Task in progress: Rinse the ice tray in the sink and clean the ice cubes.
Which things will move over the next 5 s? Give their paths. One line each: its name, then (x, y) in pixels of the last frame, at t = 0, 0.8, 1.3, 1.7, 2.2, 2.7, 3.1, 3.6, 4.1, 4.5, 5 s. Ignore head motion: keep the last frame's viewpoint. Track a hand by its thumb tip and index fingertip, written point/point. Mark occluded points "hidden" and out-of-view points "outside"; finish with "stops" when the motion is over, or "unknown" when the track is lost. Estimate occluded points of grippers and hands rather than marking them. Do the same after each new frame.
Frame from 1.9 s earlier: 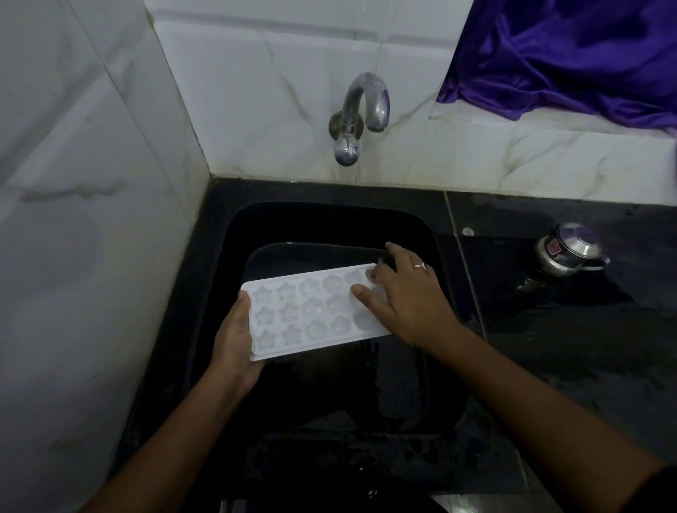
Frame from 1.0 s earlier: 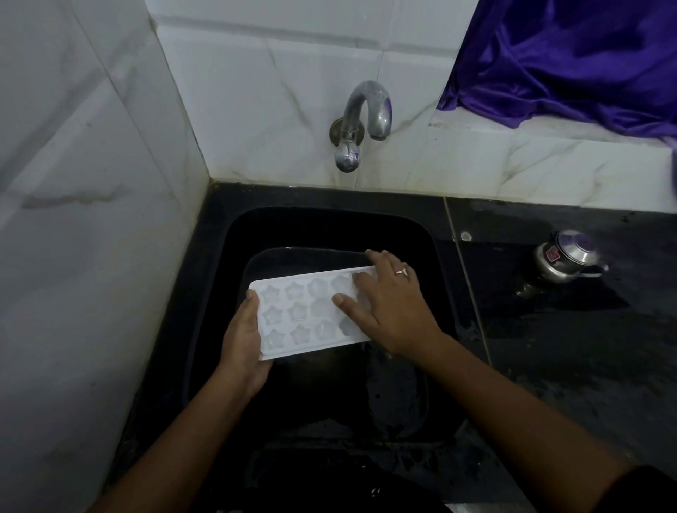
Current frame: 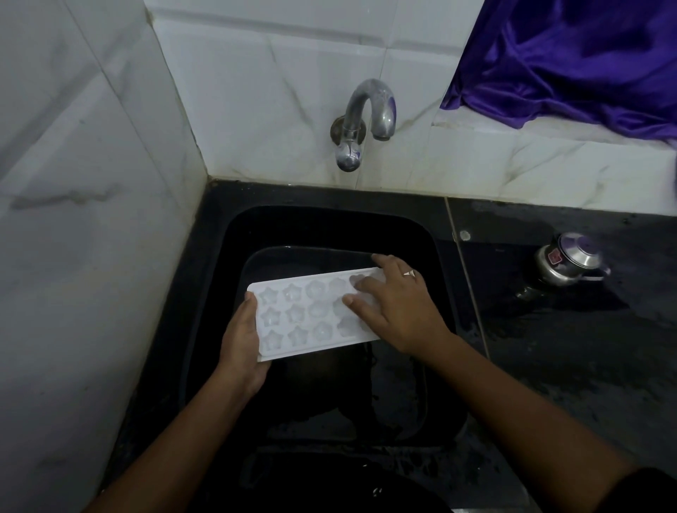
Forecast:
right hand: (350, 292)/(357, 283) (348, 279)/(360, 286) (348, 286)/(352, 281) (354, 285)/(354, 279) (353, 277)/(359, 277) (350, 291)/(354, 277) (337, 300)/(343, 280) (332, 289)/(341, 286) (331, 286)/(335, 288) (336, 297)/(345, 289) (336, 299)/(340, 290)

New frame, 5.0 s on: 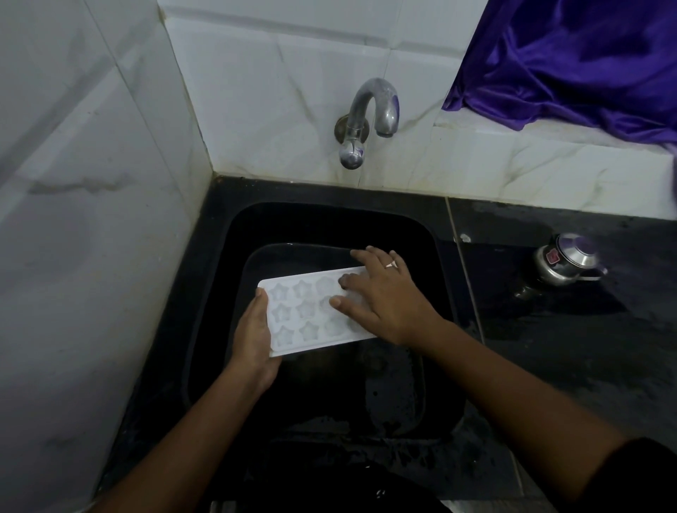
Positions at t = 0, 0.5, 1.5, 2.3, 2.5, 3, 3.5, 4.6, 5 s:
white ice cube tray: (338, 308) (343, 311) (363, 307) (372, 303) (370, 302) (369, 303) (369, 303) (367, 303) (373, 302)
left hand: (263, 289)/(292, 293) (268, 293)/(295, 297) (288, 295)/(313, 297) (302, 298)/(323, 299) stops
right hand: (338, 292)/(342, 284) (340, 295)/(347, 290) (370, 291)/(368, 287) (372, 291)/(374, 286) (375, 285)/(372, 282) (375, 289)/(373, 283) (367, 304)/(367, 284) (357, 295)/(354, 286) (355, 295)/(355, 287)

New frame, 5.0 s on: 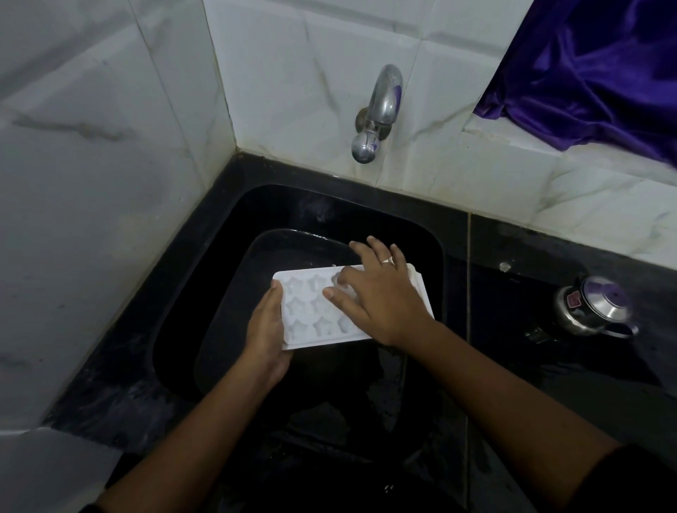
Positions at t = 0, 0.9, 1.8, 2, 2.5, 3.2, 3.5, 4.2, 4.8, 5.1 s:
white ice cube tray: (352, 305) (354, 306) (349, 302) (355, 301) (364, 307) (364, 305) (363, 304) (357, 307) (367, 310) (367, 312)
left hand: (277, 282)/(302, 288) (279, 284)/(304, 289) (275, 281)/(300, 286) (279, 280)/(304, 286) (287, 283)/(312, 289) (286, 281)/(311, 289) (286, 280)/(312, 287) (284, 282)/(310, 288) (289, 284)/(315, 291) (292, 283)/(317, 290)
right hand: (326, 291)/(336, 284) (333, 289)/(340, 285) (330, 292)/(337, 279) (319, 296)/(326, 281) (313, 293)/(323, 286) (311, 299)/(322, 288) (312, 301)/(323, 288) (315, 297)/(322, 288) (302, 301)/(312, 289) (302, 295)/(310, 290)

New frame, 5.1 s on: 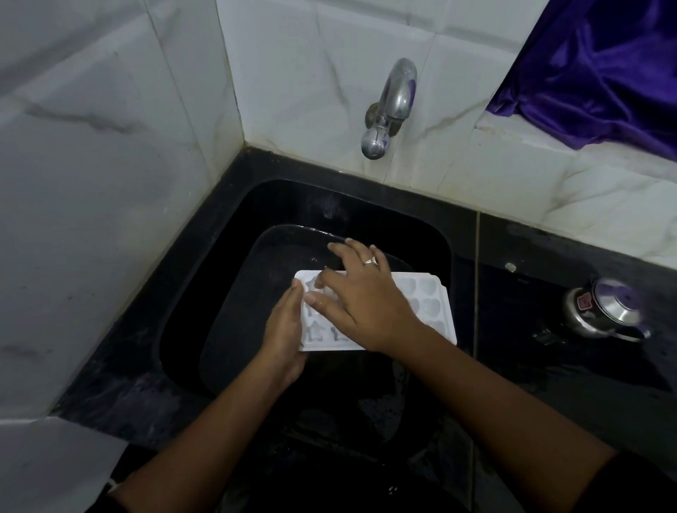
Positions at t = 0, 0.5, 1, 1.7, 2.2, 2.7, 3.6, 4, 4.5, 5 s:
white ice cube tray: (374, 310) (375, 308) (379, 310) (377, 309) (368, 313) (371, 313) (335, 313) (328, 312) (322, 303) (327, 312)
left hand: (300, 279)/(325, 287) (297, 279)/(323, 286) (302, 279)/(327, 287) (298, 278)/(324, 285) (295, 282)/(321, 289) (289, 280)/(317, 288) (260, 270)/(290, 286) (256, 268)/(287, 282) (246, 262)/(277, 277) (255, 268)/(286, 285)
right hand: (309, 291)/(317, 286) (304, 304)/(312, 289) (305, 293)/(316, 287) (298, 297)/(309, 288) (306, 299)/(312, 292) (288, 302)/(302, 291) (255, 315)/(278, 285) (251, 300)/(272, 284) (235, 326)/(262, 277) (245, 327)/(266, 302)

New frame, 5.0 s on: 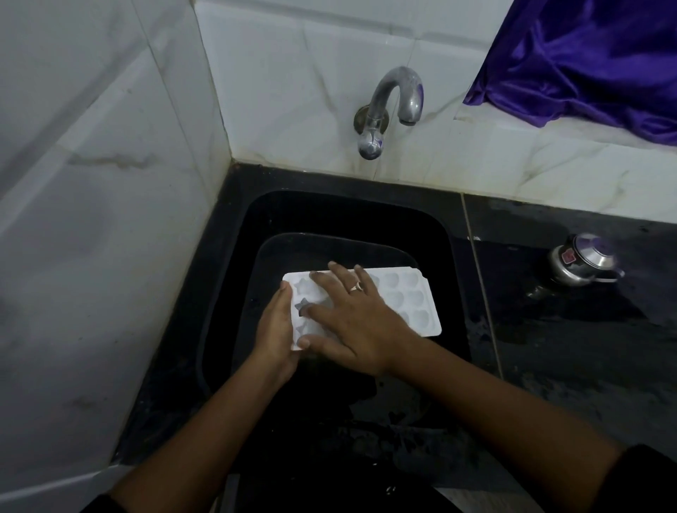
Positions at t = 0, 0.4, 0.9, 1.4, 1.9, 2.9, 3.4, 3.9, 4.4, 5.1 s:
white ice cube tray: (361, 307) (359, 304) (358, 300) (356, 304) (357, 296) (360, 297) (346, 292) stops
left hand: (287, 279)/(315, 289) (283, 280)/(309, 288) (277, 279)/(305, 285) (279, 281)/(306, 287) (275, 276)/(302, 282) (280, 273)/(305, 281) (273, 273)/(301, 283) stops
right hand: (301, 334)/(305, 308) (298, 322)/(301, 308) (286, 324)/(296, 313) (292, 317)/(299, 310) (282, 320)/(294, 310) (284, 320)/(294, 301) (297, 315)/(310, 297) (309, 306)/(316, 294) (300, 310)/(314, 297) (305, 318)/(315, 294)

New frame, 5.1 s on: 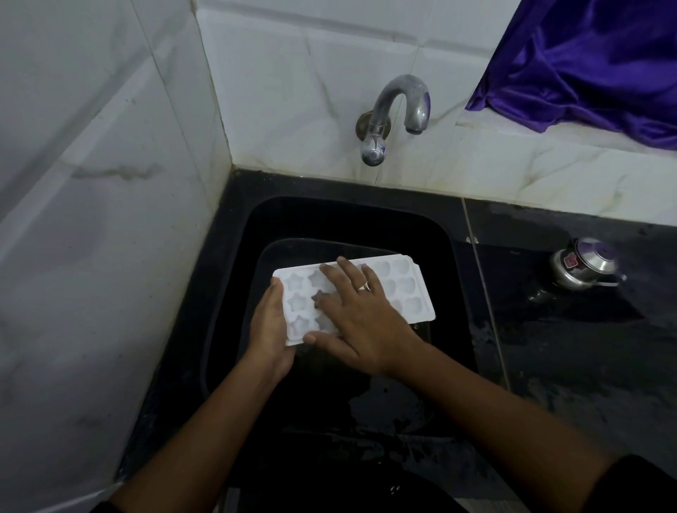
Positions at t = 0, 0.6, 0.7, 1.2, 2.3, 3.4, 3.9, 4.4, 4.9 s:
white ice cube tray: (353, 298) (357, 302) (346, 306) (354, 306) (339, 298) (344, 301) (351, 300) (340, 299) (332, 290)
left hand: (277, 279)/(307, 287) (276, 283)/(304, 291) (271, 285)/(303, 292) (275, 287)/(304, 294) (262, 280)/(296, 286) (268, 282)/(303, 288) (272, 281)/(308, 288) (265, 278)/(300, 285) (255, 273)/(287, 278)
right hand: (312, 328)/(320, 303) (306, 330)/(318, 309) (312, 334)/(316, 308) (303, 325)/(318, 312) (330, 308)/(333, 295) (333, 310)/(337, 298) (322, 317)/(337, 304) (334, 316)/(336, 295) (348, 305)/(343, 275)

